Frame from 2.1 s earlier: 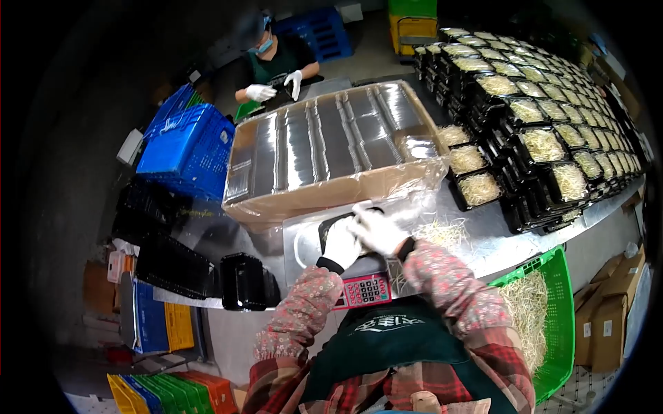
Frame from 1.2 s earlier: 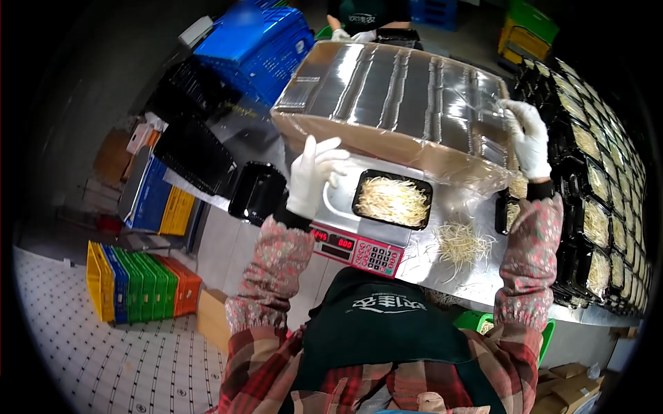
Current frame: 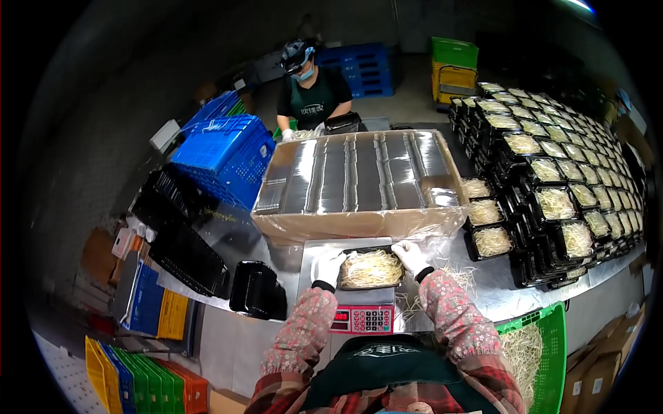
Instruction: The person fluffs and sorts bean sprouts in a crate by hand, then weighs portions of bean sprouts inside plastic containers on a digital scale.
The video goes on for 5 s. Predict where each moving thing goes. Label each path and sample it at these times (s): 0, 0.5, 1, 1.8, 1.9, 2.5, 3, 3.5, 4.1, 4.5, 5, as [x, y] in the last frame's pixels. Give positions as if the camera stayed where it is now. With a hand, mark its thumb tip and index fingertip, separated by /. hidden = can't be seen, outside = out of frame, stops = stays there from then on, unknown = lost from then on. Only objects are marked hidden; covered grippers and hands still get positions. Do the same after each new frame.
black plastic tray filled with bean sprouts: [371, 269] [363, 265] [361, 266] [486, 185] [481, 178] stops
clear plastic lid: [371, 268] [363, 264] [362, 265] [486, 184] [481, 177] stops
empty black plastic tray: [253, 288] [253, 288] [253, 288] [253, 288] [253, 288] [253, 288] [244, 275] [432, 246] [445, 269] stops
left hand: [343, 259]/[341, 253] [338, 282]/[337, 283] [360, 282]/[372, 286] [401, 284]/[406, 289] [399, 285]/[404, 288] [297, 282]/[268, 274] [255, 282]/[252, 291] [415, 266]/[418, 261] [508, 367]/[520, 352] outside/[488, 409] outside/[483, 411]
right hand: [393, 248]/[395, 250] [389, 277]/[398, 278] [334, 258]/[341, 238] [495, 193]/[497, 198] [488, 186]/[491, 191] [489, 211]/[483, 211] [466, 267]/[462, 263] [424, 325]/[423, 321] outside [512, 406]/[518, 410] [511, 405]/[516, 409]

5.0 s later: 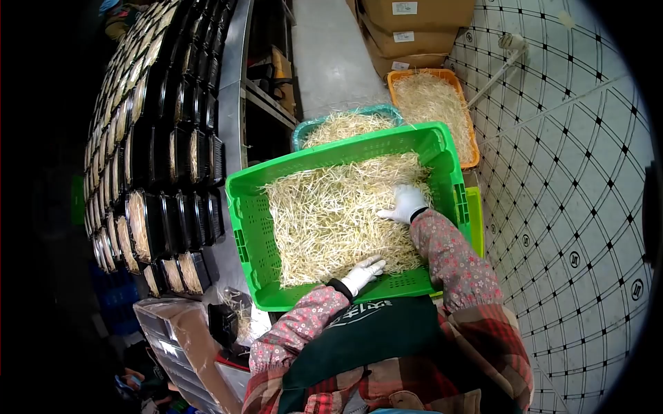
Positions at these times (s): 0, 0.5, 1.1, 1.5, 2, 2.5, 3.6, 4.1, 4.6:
handful of bean sprouts: hidden hidden hidden hidden [385, 228] [380, 224] [364, 199] [370, 184] [295, 234]
left hand: [381, 263]/[381, 256] [382, 254]/[386, 254] [369, 246]/[377, 246] [367, 243]/[368, 245] [363, 233]/[365, 239] [351, 228]/[374, 223] [304, 252]/[316, 246] [259, 276]/[269, 265] [264, 257]/[260, 242]
right hand: [380, 214]/[397, 188] [385, 194]/[407, 192] [384, 197]/[406, 188] [383, 202]/[408, 196] [385, 209]/[408, 201] [368, 250]/[387, 221] [349, 221]/[372, 176] [366, 203]/[380, 172] [327, 246]/[305, 204]

